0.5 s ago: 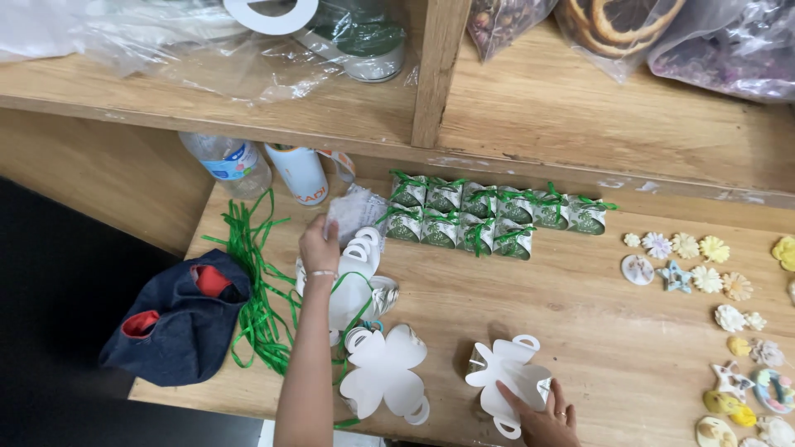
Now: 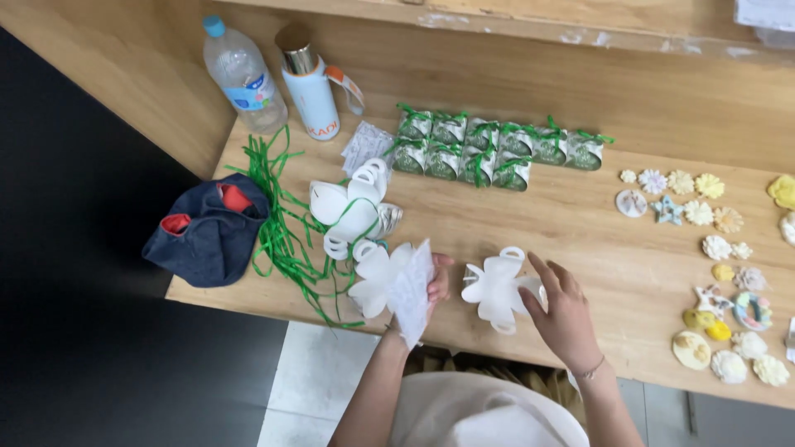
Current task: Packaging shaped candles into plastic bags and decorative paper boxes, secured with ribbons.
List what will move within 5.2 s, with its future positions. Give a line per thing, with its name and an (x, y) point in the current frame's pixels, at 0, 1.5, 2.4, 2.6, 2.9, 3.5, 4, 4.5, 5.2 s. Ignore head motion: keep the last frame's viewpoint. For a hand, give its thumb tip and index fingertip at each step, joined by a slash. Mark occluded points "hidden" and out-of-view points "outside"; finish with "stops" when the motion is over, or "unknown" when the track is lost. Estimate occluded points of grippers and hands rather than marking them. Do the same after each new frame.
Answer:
small printed clear plastic bag: (411, 291) (504, 325) (513, 320) (540, 295) (545, 302) (557, 317) (543, 322) (535, 281) (511, 291)
left hand: (425, 261)/(444, 260) (520, 307)/(509, 254) (522, 281)/(512, 285) (540, 294)/(530, 300) (553, 303)/(540, 308) (579, 364)/(574, 300) (544, 337)/(566, 286) (551, 303)/(541, 252) (525, 309)/(511, 262)
right hand: (527, 297)/(535, 254) (524, 298)/(530, 297) (534, 293)/(552, 307) (540, 295)/(548, 295) (550, 310)/(565, 310) (548, 314)/(548, 310) (550, 329)/(534, 301) (653, 248)/(657, 241) (621, 212)/(663, 203)

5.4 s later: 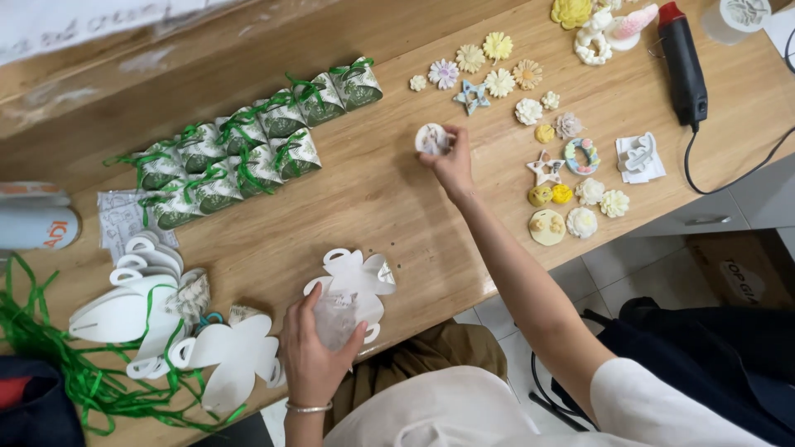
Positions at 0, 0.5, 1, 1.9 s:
small printed clear plastic bag: (335, 318) (325, 329) (344, 336) (354, 335)
round white decorated candle: (431, 140) (378, 261) (347, 326) (350, 338)
left hand: (362, 323)/(317, 284) (359, 338)/(303, 293) (359, 361)/(311, 300) (362, 364)/(309, 301)
right hand: (418, 154)/(444, 128) (400, 264)/(389, 217) (377, 314)/(357, 273) (380, 319)/(369, 300)

